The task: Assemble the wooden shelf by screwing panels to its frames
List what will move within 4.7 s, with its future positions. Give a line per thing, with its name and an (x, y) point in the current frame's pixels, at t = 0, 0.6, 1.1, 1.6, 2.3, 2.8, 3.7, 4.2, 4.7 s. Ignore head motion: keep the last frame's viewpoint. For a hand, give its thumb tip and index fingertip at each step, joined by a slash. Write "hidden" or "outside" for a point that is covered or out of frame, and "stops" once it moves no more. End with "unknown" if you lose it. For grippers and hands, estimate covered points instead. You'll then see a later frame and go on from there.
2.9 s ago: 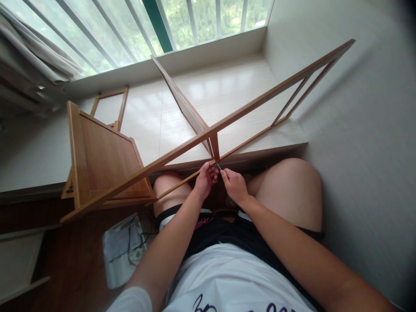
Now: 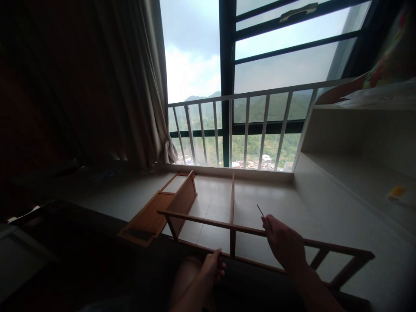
small metal screwdriver: (261, 212) (259, 214) (258, 214) (259, 215) (260, 215) (257, 214) (303, 211) hidden hidden
framed wooden shelf panel: (151, 214) (151, 214) (151, 214) (152, 216) (150, 194) (148, 177) (227, 151) (277, 156) (304, 170)
left hand: (220, 249)/(222, 262) (125, 256)/(132, 252) (124, 238)/(126, 243) (136, 232)/(136, 234) unknown
right hand: (264, 220)/(267, 228) (260, 223)/(266, 229) (259, 224)/(266, 230) (260, 225)/(267, 230) (260, 225)/(269, 230) (257, 224)/(265, 229) (297, 205)/(299, 219) unknown

